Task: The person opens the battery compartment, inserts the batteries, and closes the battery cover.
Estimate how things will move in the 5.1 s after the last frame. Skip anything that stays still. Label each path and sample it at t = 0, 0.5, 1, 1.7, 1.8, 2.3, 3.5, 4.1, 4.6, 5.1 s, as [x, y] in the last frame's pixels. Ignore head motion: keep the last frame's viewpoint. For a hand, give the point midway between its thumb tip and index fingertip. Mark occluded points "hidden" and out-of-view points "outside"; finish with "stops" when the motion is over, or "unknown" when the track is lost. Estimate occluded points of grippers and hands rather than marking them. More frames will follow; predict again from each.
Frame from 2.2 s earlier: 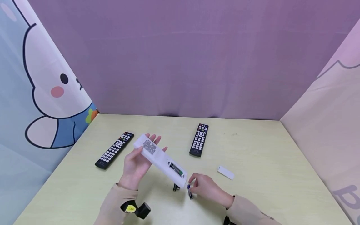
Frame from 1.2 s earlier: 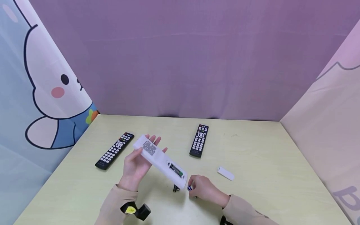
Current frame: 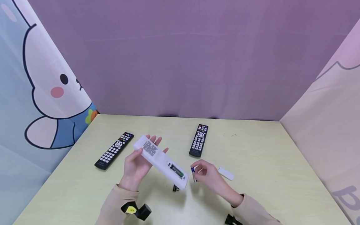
blue and black battery: [194, 174] [194, 168] [186, 170] [182, 172] stops
right hand: [191, 172] [193, 166] [186, 168] [181, 169] [180, 169] [178, 174] [178, 181] [178, 180] [181, 180] [193, 173]

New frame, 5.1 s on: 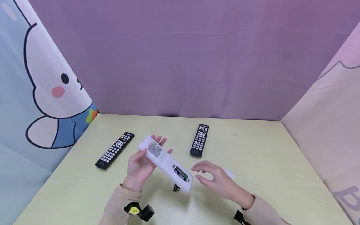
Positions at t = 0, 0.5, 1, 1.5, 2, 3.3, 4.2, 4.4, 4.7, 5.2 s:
white battery cover: [229, 174] [229, 174] [229, 174] [223, 168] [222, 168] [214, 159] [209, 158] [206, 159] [202, 158] [197, 160]
right hand: [194, 174] [207, 169] [215, 168] [219, 170] [220, 171] [207, 162] [199, 160] [197, 160] [194, 162] [189, 165]

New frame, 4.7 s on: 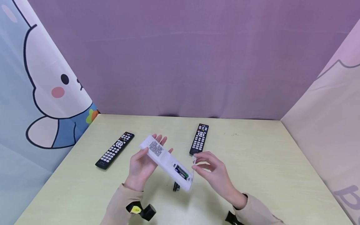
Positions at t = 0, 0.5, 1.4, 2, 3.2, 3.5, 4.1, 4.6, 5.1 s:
white battery cover: [194, 164] [191, 166] [188, 169] [186, 171] [184, 172] [184, 172] [184, 172] [184, 171] [178, 173]
right hand: [193, 163] [188, 165] [185, 167] [180, 169] [176, 175] [177, 176] [177, 176] [179, 176] [192, 174]

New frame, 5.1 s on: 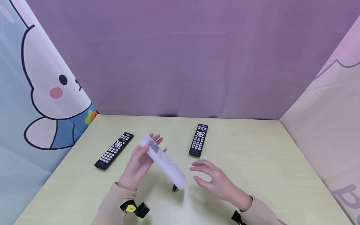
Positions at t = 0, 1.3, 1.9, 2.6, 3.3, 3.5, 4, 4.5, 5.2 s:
white remote control: [163, 162] [136, 153] [137, 150] [147, 147] [155, 137] [156, 137] [156, 139] [135, 157] [135, 157]
left hand: [151, 140] [140, 131] [144, 129] [153, 134] [154, 137] [155, 138] [156, 140] [155, 137] [180, 132]
right hand: [191, 174] [217, 173] [219, 173] stops

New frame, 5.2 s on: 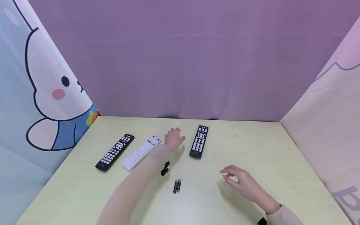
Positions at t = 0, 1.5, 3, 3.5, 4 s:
black remote control: [199, 142] [201, 139] [197, 128] [189, 131] [183, 141]
left hand: [181, 134] [199, 146] [196, 136] [192, 138] [191, 145]
right hand: [222, 175] [221, 175] [220, 175] [219, 174] [216, 167]

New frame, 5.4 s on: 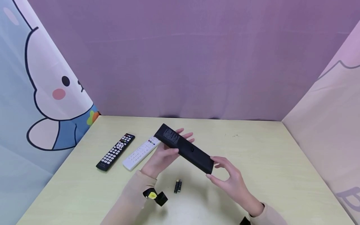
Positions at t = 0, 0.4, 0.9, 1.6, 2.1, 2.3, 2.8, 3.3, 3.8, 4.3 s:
black remote control: [184, 149] [183, 151] [184, 152] [184, 154] [184, 157] [185, 157] [186, 160] [187, 163] stops
black battery cover: [200, 159] [198, 163] [197, 163] [197, 166] [197, 169] [197, 170] [197, 173] [197, 175] [199, 173] [200, 170]
left hand: [181, 139] [170, 130] [164, 129] [166, 130] [169, 132] [170, 132] [172, 133] [176, 136] [174, 136] [172, 134]
right hand: [209, 168] [205, 173] [202, 173] [195, 169] [191, 169] [191, 170] [190, 173] [191, 177] [192, 175] [197, 170]

